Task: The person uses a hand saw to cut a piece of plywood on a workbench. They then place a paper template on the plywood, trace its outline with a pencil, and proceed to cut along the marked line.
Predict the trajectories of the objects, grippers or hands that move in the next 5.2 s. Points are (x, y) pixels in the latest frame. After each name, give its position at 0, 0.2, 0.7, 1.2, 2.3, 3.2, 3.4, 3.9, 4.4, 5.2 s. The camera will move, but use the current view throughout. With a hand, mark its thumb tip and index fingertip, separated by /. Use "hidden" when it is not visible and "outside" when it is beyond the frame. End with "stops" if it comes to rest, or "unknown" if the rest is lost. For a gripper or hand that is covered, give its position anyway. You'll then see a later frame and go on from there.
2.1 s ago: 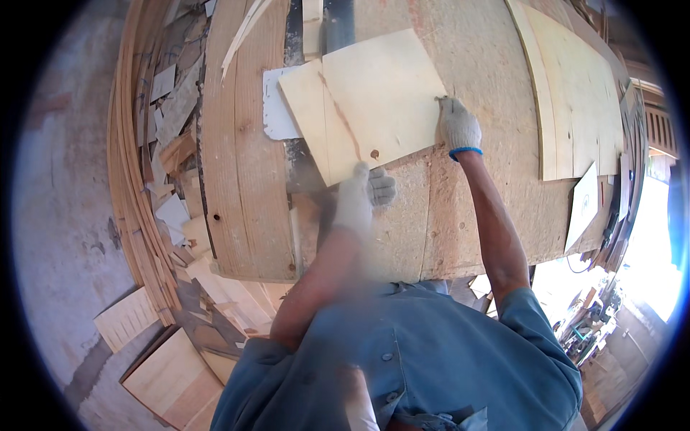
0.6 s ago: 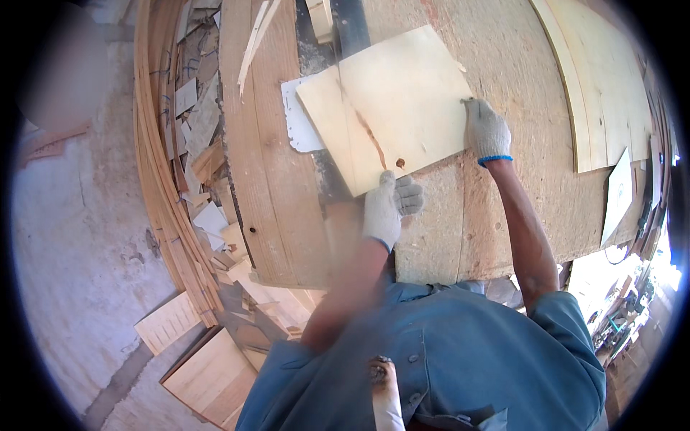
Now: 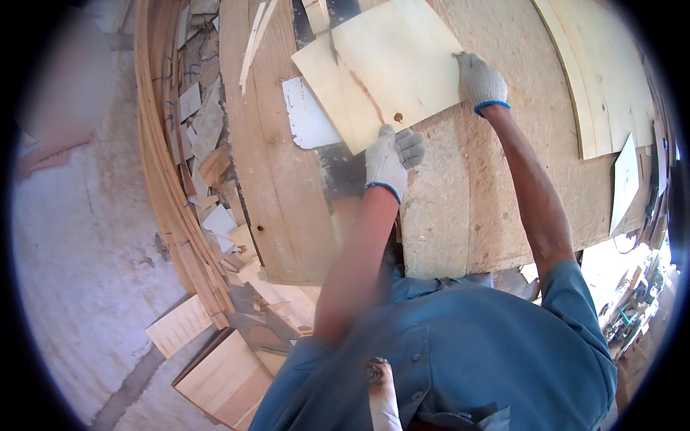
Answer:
small plywood panel with knot: (385, 70) (384, 66) (380, 57) (381, 45) (379, 26) (436, 30) (447, 41) (445, 45) (437, 44) (440, 40)
triangular plywood offcut: hidden hidden hidden hidden hidden (313, 20) (313, 20) (310, 33) (253, 18) outside
narrow plywood strip: (316, 15) (316, 15) (316, 15) (316, 15) (316, 15) (316, 15) (316, 15) (316, 15) (316, 15) outside
left hand: (383, 127)/(404, 132) (382, 120)/(404, 126) (375, 108)/(397, 112) (371, 93)/(394, 94) (364, 63)/(390, 66) (242, 59)/(252, 64) (244, 17)/(243, 26) (318, 1)/(301, 1) outside outside
right hand: (461, 64)/(459, 56) (462, 59)/(460, 51) (452, 46)/(452, 42) (448, 30)/(448, 27) (439, 10)/(438, 6) (494, 41)/(490, 33) (505, 63)/(505, 59) (505, 67)/(503, 64) (502, 64)/(502, 66) (503, 59)/(504, 66)

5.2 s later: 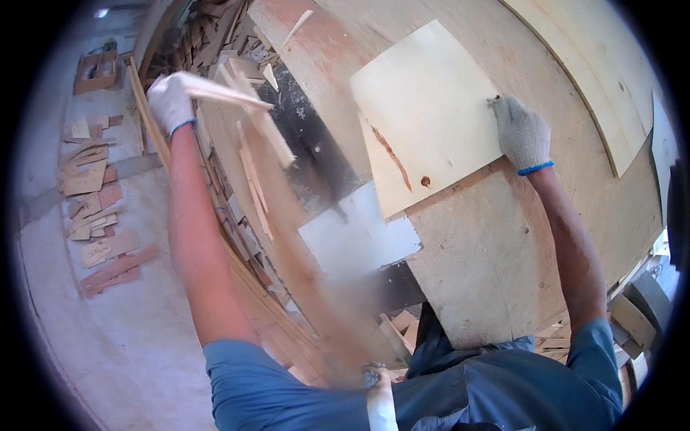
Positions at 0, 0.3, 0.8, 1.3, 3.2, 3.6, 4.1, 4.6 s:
small plywood panel with knot: (427, 116) (430, 113) (467, 134) (543, 300) hidden hidden hidden hidden
narrow plywood strip: (264, 121) (196, 142) hidden hidden hidden hidden hidden hidden
white template marked 14: (663, 151) (663, 151) (663, 151) (663, 151) (645, 141) (651, 136) hidden hidden
left hand: (175, 77)/(169, 75) (141, 164)/(134, 149) (295, 326)/(289, 320) (421, 350)/(423, 342) (649, 178)/(643, 172) (653, 164)/(649, 167) unknown
right hand: (499, 106)/(505, 111) (497, 108)/(502, 109) (522, 142)/(522, 142) (550, 329)/(541, 321) (651, 233)/(647, 229) (666, 213)/(661, 211) unknown

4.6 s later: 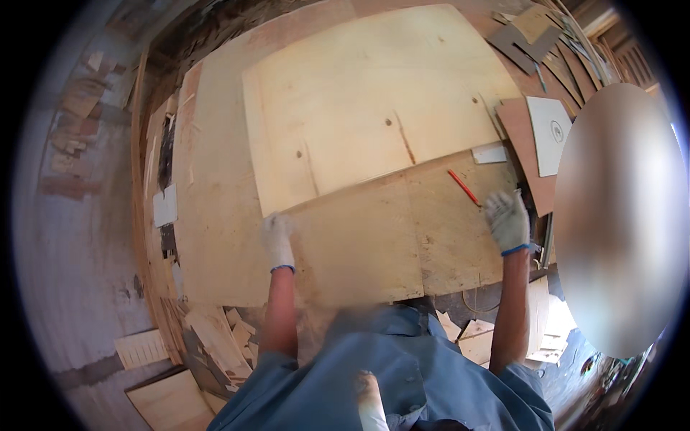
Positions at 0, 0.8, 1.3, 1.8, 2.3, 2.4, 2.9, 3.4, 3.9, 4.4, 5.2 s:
large plywood sheet: (367, 97) (361, 102) (353, 102) (357, 106) (360, 110) (350, 123) (282, 170) (321, 202) (326, 200) (334, 220) (306, 182)
left hand: (281, 217)/(285, 218) (261, 212)/(266, 210) (261, 212)/(268, 212) (243, 183)/(259, 184) (232, 168)/(249, 168) (223, 189)/(239, 187) (275, 293)/(280, 284) (311, 311)/(308, 302) (249, 297)/(250, 299) (271, 328)/(277, 329) (237, 297)/(236, 294)
right hand: (521, 189)/(500, 190) (431, 161)/(421, 169) (427, 155)/(417, 161) (432, 145)/(423, 157) (413, 158)/(414, 176) (401, 166)/(403, 186) (351, 139)/(355, 153) (455, 269)/(455, 267) (439, 275)/(447, 275) (470, 291)/(475, 287) (435, 280)/(439, 278)

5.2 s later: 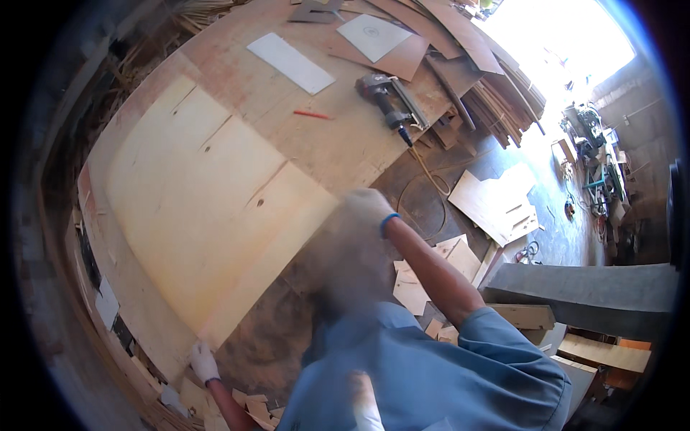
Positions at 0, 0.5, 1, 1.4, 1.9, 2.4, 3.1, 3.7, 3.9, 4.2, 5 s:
white template marked 14: (373, 34) (373, 34) (380, 38) (379, 42) (370, 50) (360, 57) (225, 212) (223, 270) (209, 290) stops
left hand: (202, 341)/(201, 341) (300, 181)/(291, 168) (351, 149)/(343, 141) (353, 135)/(344, 127) (350, 136)/(344, 129) (350, 138)/(342, 134) (220, 238)/(237, 219) (206, 297)/(212, 291) (191, 316)/(192, 311) (203, 326)/(193, 318) (222, 343)/(209, 334)
right hand: (347, 198)/(351, 198) (391, 56)/(403, 58) (392, 34)/(405, 33) (378, 35)/(389, 34) (374, 33)/(385, 33) (375, 36)/(378, 38) (255, 242)/(255, 228) (272, 240)/(279, 221) (262, 273)/(267, 259) (259, 287)/(260, 275) (277, 284)/(273, 277)

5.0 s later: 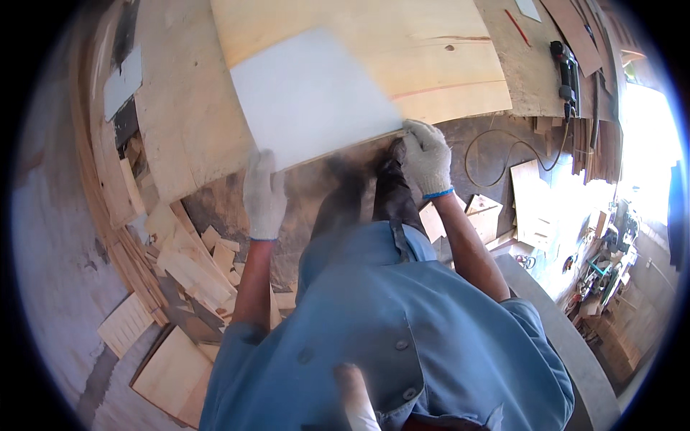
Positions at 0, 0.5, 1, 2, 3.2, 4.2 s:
left hand: (279, 174)/(269, 154) (278, 174)/(267, 152) (283, 172)/(272, 152) (277, 171)/(267, 157) (292, 171)/(274, 158) (293, 171)/(272, 157)
right hand: (412, 136)/(409, 125) (409, 137)/(407, 129) (414, 137)/(412, 128) (435, 113)/(431, 109) (410, 96)/(404, 101) (407, 90)/(402, 101)

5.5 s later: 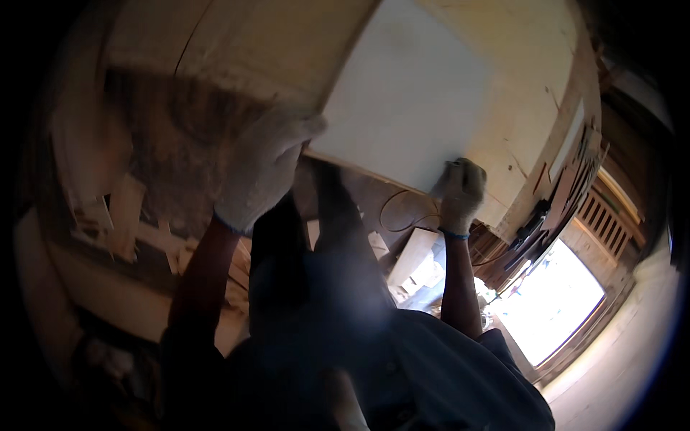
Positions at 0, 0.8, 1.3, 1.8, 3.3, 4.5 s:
white template marked 14: (404, 97) (415, 94) (413, 96) (408, 93) (407, 100) (424, 114)
left hand: (304, 136)/(320, 125) (452, 100)/(464, 85) (447, 98)/(461, 83) (448, 103)/(464, 86) (334, 86)/(331, 70) (439, 99)/(447, 82)
right hand: (455, 166)/(456, 162) (438, 155)/(441, 158) (435, 160)/(441, 163) (439, 161)/(443, 163) (443, 157)/(447, 162) (408, 207)/(410, 185)

